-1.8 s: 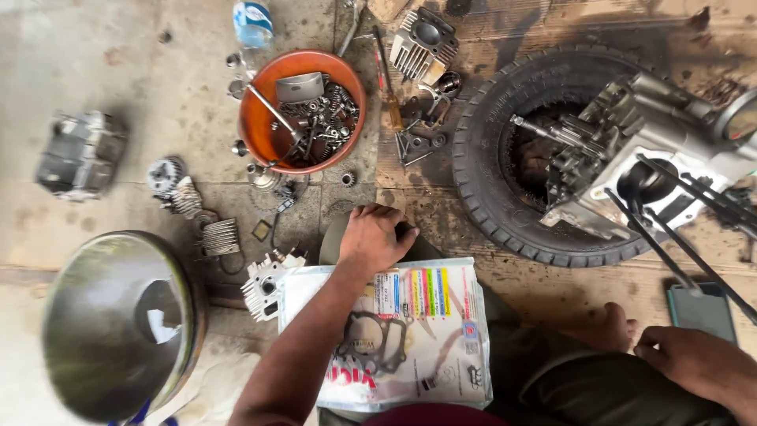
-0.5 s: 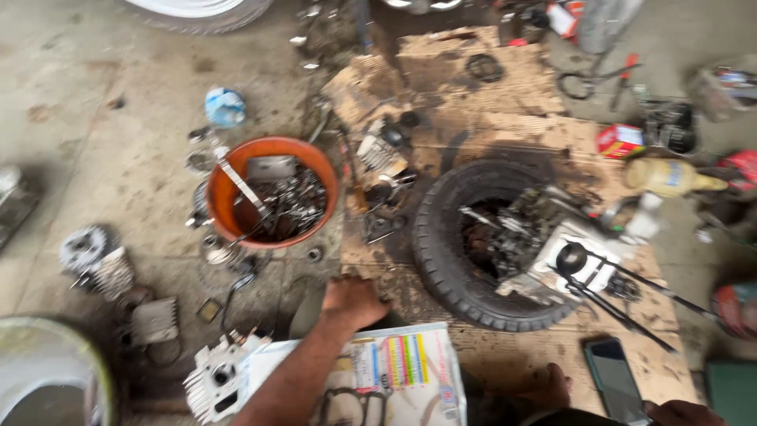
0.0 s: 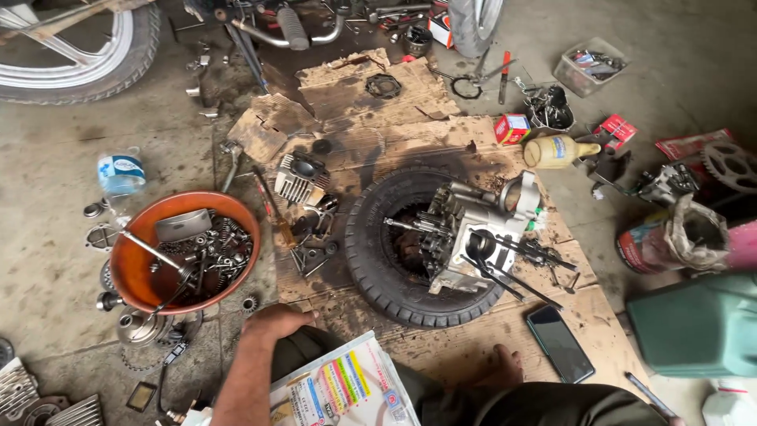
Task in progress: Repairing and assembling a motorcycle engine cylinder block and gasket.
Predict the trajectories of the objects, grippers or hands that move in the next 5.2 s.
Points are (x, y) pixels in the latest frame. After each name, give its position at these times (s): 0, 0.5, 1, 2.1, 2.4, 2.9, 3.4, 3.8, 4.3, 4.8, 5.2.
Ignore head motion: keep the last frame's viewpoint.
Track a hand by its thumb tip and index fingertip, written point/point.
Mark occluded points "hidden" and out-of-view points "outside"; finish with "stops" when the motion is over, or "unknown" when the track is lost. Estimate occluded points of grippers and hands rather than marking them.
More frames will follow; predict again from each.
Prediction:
silver engine crankcase with long studs: (475, 240) (475, 240) (475, 240) (509, 243) (506, 240) (489, 239) (494, 244) (490, 240) (501, 241) (502, 242) (498, 227)
left hand: (317, 315)/(296, 318) (289, 319)/(267, 340) (287, 321)/(257, 331) (501, 234)/(510, 228) (505, 230)/(509, 225) (466, 194)/(478, 180) (499, 236)/(497, 217) (492, 208)/(485, 207) (500, 213)/(498, 208) (500, 223)/(493, 210) (464, 237)/(451, 202)
right hand: (665, 403)/(656, 394) outside (604, 346)/(627, 319) (534, 232)/(528, 213) (534, 230)/(530, 211) (539, 232)/(530, 215) (539, 233)/(529, 215) (528, 255)/(529, 227) (489, 250)/(547, 231) (484, 254)/(550, 231) (489, 264)/(548, 228)

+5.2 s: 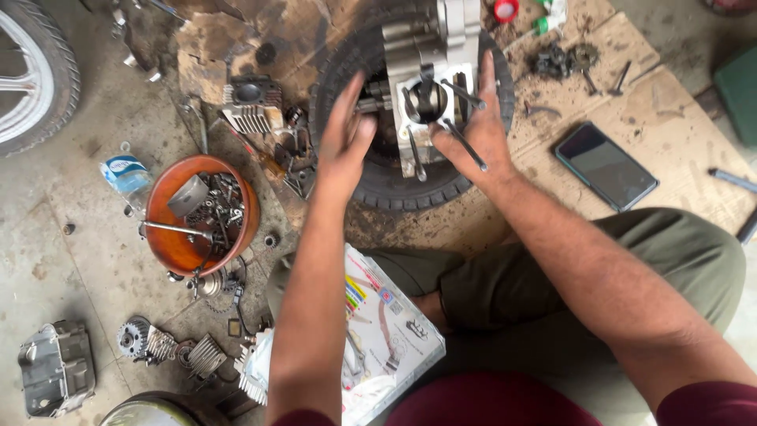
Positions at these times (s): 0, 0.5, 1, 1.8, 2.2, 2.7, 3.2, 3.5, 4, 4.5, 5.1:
silver engine crankcase with long studs: (428, 85) (426, 85) (418, 90) (418, 88) (422, 89) (423, 85) (421, 84) (423, 81) (413, 86) (420, 81) (411, 77)
left hand: (369, 124)/(355, 81) (279, 204)/(278, 192) (289, 198)/(288, 191) (303, 197)/(299, 190) (305, 197)/(300, 189) (308, 195)/(304, 188) (303, 190)/(301, 185) (303, 191)/(301, 185) stops
right hand: (435, 135)/(494, 56) (425, 140)/(468, 71) (408, 155)/(469, 66) (424, 133)/(448, 83) (417, 134)/(457, 87) (422, 133)/(462, 93) (428, 144)/(465, 95) (429, 134)/(462, 93) (403, 148)/(431, 104) (425, 123)/(459, 87) (413, 119)/(452, 75)

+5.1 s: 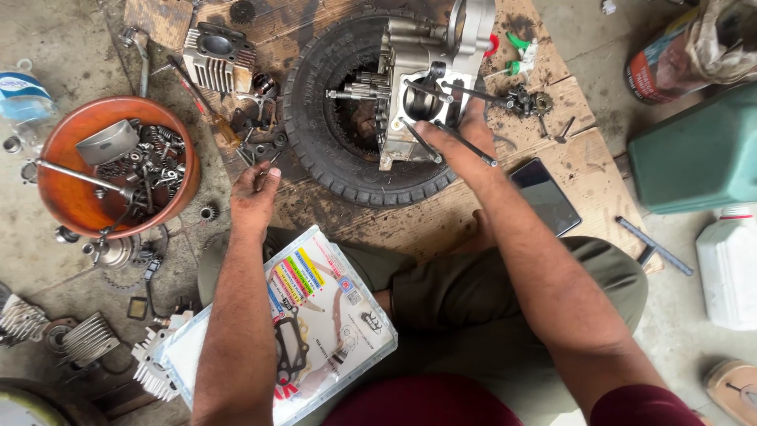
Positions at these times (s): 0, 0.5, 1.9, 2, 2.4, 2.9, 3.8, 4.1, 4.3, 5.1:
left hand: (277, 172)/(269, 165) (255, 171)/(254, 167) (257, 177)/(250, 168) (271, 164)/(261, 148) (409, 107)/(430, 82) (430, 72)/(427, 46) (413, 105)/(423, 52) (412, 100)/(424, 59) (412, 86)/(422, 62) (415, 93)/(426, 72)
right hand: (419, 125)/(460, 93) (430, 132)/(468, 97) (412, 143)/(422, 125) (416, 152)/(431, 139) (430, 157)/(453, 112) (429, 152)/(438, 134) (426, 151)/(436, 131) (427, 152)/(437, 130) (426, 153)/(444, 130) (448, 125)/(469, 69)

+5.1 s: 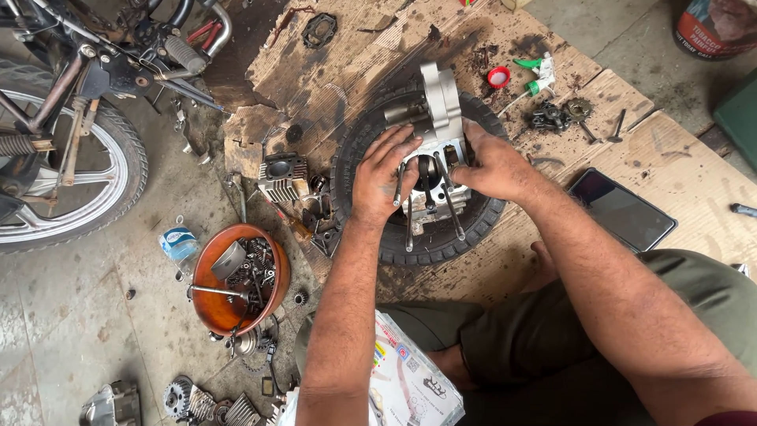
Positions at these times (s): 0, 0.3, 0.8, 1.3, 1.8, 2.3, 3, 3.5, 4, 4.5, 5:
left hand: (418, 160)/(419, 143) (420, 159)/(420, 141) (421, 159)/(418, 138) (417, 158)/(417, 138) (411, 159)/(415, 138) (412, 160)/(416, 140) (415, 162)/(417, 140) (415, 163)/(416, 142) (418, 165)/(418, 145) (418, 165)/(418, 158) (417, 162)/(410, 159)
right hand: (456, 178)/(465, 120) (446, 170)/(466, 115) (437, 168)/(467, 104) (438, 165)/(467, 105) (438, 166)/(466, 107) (427, 162)/(468, 93) (421, 159)/(434, 105) (423, 163)/(430, 109) (427, 164)/(431, 111) (427, 167)/(434, 113) (428, 166)/(439, 118)

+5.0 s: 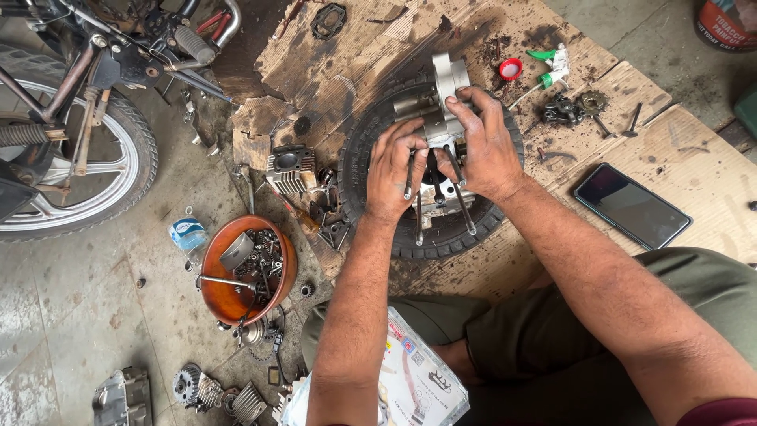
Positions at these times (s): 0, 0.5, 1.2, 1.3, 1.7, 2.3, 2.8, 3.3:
silver engine crankcase with long studs: (435, 143) (436, 142) (431, 146) (429, 144) (419, 153) (407, 147) (414, 144) (414, 144)
left hand: (429, 148)/(421, 145) (428, 142)/(381, 105) (395, 203)/(384, 175) (393, 212)/(380, 185) (343, 248)/(331, 231) (344, 239)/(336, 229) (342, 241)/(336, 232) (342, 244)/(338, 238)
right hand: (441, 152)/(452, 101) (443, 152)/(453, 102) (428, 147)/(478, 75) (428, 144)/(479, 76) (416, 158)/(434, 112) (417, 158)/(404, 113) (463, 122)/(449, 113) outside

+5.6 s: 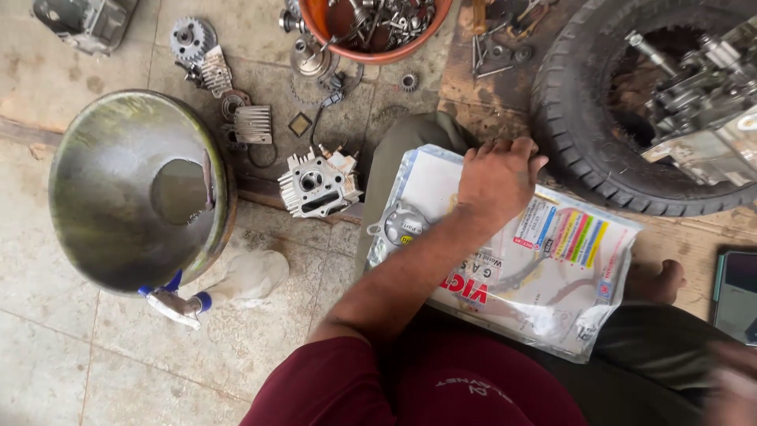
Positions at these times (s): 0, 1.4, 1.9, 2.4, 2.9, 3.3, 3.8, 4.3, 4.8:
grey cylinder base gasket: (400, 231) (594, 247) (632, 264) (637, 268) (639, 257) (653, 239) (668, 233) (675, 241) (729, 301)
left hand: (543, 158)/(526, 149) (567, 212)/(573, 197) (624, 228)/(604, 231) (594, 208)/(578, 209) (609, 183)/(600, 189) (611, 225)/(608, 231) (613, 226)/(626, 218) (614, 213)/(626, 207) (627, 186)/(637, 180)
right hand: (659, 338)/(663, 316) (601, 281)/(630, 246) (656, 283)/(658, 265) (672, 282)/(672, 267) (680, 273)/(665, 262) (692, 259)/(692, 242) (707, 266)/(741, 225) (726, 274)/(747, 248) outside

